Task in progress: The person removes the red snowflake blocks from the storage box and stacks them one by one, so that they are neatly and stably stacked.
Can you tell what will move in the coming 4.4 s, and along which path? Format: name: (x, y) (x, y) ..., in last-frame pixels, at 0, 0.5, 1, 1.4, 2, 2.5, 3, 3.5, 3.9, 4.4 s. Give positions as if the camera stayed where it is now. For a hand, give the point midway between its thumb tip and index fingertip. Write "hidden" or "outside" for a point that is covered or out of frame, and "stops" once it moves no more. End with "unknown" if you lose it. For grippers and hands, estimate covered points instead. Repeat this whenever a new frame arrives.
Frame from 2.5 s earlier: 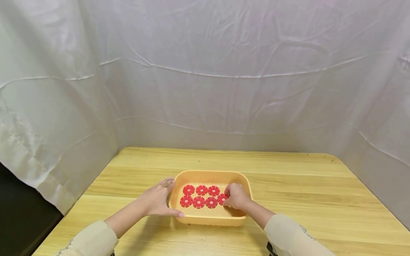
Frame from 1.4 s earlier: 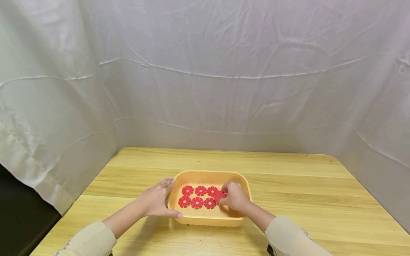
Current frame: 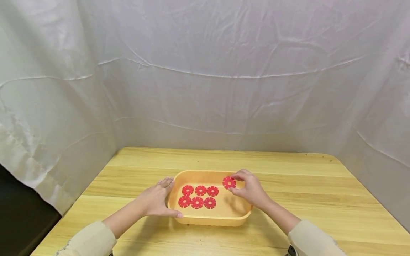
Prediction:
red snowflake block: (229, 183) (236, 184) (244, 185) (253, 185) (261, 192) (262, 196) (264, 199) (267, 200) stops
right hand: (231, 184) (238, 185) (246, 185) (255, 186) (264, 193) (264, 197) (266, 200) (269, 201) stops

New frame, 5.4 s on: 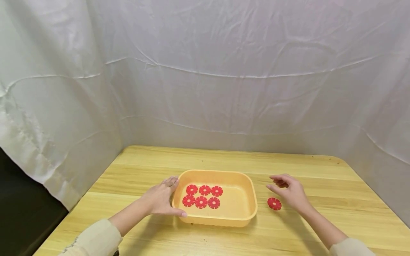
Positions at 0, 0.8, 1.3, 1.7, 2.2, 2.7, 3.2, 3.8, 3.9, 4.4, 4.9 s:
right hand: (269, 182) (251, 179) (242, 178) (231, 180) (223, 182) (217, 188) (216, 197) (217, 205) stops

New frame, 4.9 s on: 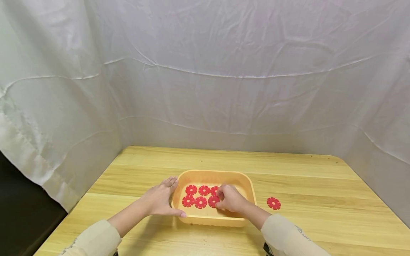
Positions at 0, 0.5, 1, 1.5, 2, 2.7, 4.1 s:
red snowflake block: (214, 202) (213, 195) (214, 192) (219, 189) (229, 187) (239, 186) (265, 187)
right hand: (217, 203) (216, 197) (216, 193) (222, 191) (233, 189) (243, 189) (270, 190)

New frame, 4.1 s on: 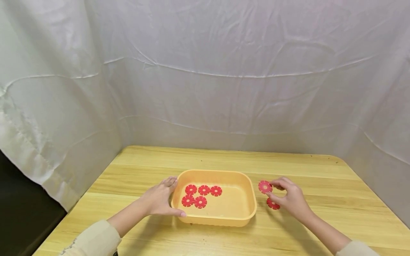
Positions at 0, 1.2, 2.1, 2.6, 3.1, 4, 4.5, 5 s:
red snowflake block: (265, 187) (273, 201) stops
right hand: (270, 190) (278, 203) (277, 205) (277, 205) (278, 202) (266, 184) (256, 180) (247, 178)

